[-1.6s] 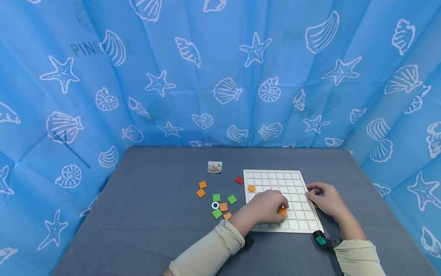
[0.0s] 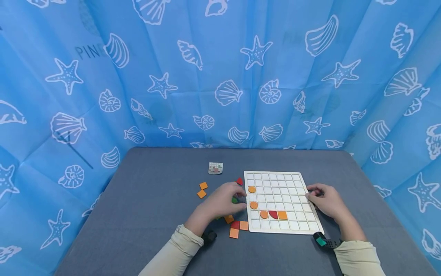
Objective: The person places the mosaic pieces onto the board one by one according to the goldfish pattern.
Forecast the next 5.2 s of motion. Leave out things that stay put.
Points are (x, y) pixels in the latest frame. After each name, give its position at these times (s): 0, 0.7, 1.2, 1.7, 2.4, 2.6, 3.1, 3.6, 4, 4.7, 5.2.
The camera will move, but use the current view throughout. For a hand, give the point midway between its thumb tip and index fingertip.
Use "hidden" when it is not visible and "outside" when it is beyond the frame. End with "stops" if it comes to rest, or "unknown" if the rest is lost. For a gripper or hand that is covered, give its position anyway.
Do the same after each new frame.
white eye tile with black dot: (216, 206) (216, 206) (216, 207) (216, 207) (224, 200) (241, 197) (270, 204) stops
left hand: (251, 202) (221, 205) (220, 208) (223, 209) (231, 202) (248, 199) (277, 206) (278, 207) (277, 206) (266, 200) (243, 194)

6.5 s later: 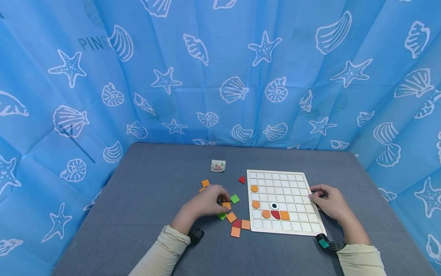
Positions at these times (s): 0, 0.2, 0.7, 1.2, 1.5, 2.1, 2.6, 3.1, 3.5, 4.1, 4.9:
orange square tile: (227, 205) (227, 206) (226, 204) (239, 198) (255, 197) (273, 196) stops
left hand: (235, 207) (235, 207) (234, 206) (247, 199) (262, 197) (279, 196) (279, 197) (280, 197) (277, 197) (278, 198) (269, 190)

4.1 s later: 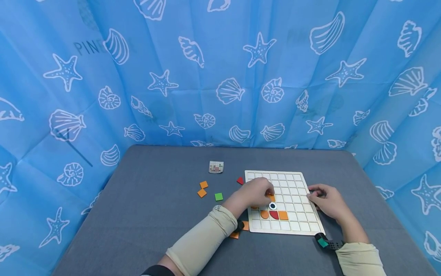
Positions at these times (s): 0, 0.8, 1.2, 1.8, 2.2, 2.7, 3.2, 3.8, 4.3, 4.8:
red quarter-circle tile: (240, 181) (240, 181) (240, 181) (240, 181) (240, 180) (241, 181) (239, 179) (240, 179) (256, 179) (268, 188)
left hand: (276, 198) (267, 190) (260, 187) (248, 182) (248, 181) (247, 183) (246, 183) (244, 179) (260, 178) (271, 185)

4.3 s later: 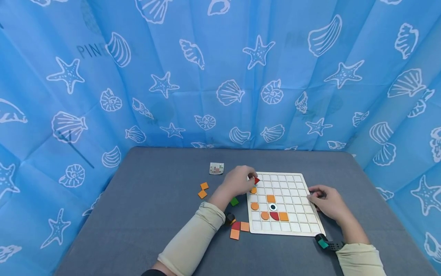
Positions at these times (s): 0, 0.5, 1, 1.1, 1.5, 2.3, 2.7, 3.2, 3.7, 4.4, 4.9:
red quarter-circle tile: (256, 180) (268, 188) stops
left hand: (260, 179) (271, 186) (271, 192) (271, 193) (273, 194) (261, 187) (244, 186) (227, 187) (214, 185) (208, 194) (207, 196)

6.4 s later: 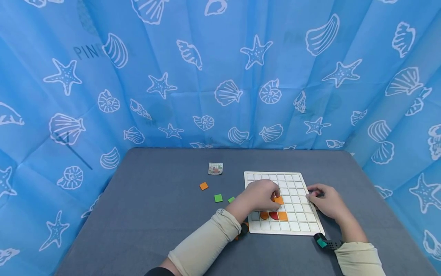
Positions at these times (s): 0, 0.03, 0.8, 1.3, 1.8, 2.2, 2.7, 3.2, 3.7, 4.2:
orange square tile: (203, 186) (203, 186) (203, 186) (203, 186) (203, 186) (203, 186) (204, 185) (204, 187) (204, 186) (219, 184)
left hand: (282, 203) (283, 203) (284, 207) (281, 206) (263, 194) (231, 183) (209, 187) (208, 189) (208, 189) (224, 186)

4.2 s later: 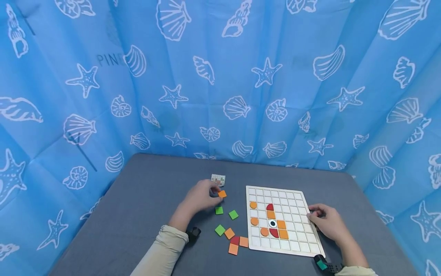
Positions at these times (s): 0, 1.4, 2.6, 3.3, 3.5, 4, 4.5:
orange square tile: (222, 194) (280, 214) stops
left hand: (226, 196) (282, 215) (282, 214) (258, 204) (252, 208) (252, 227) (252, 240)

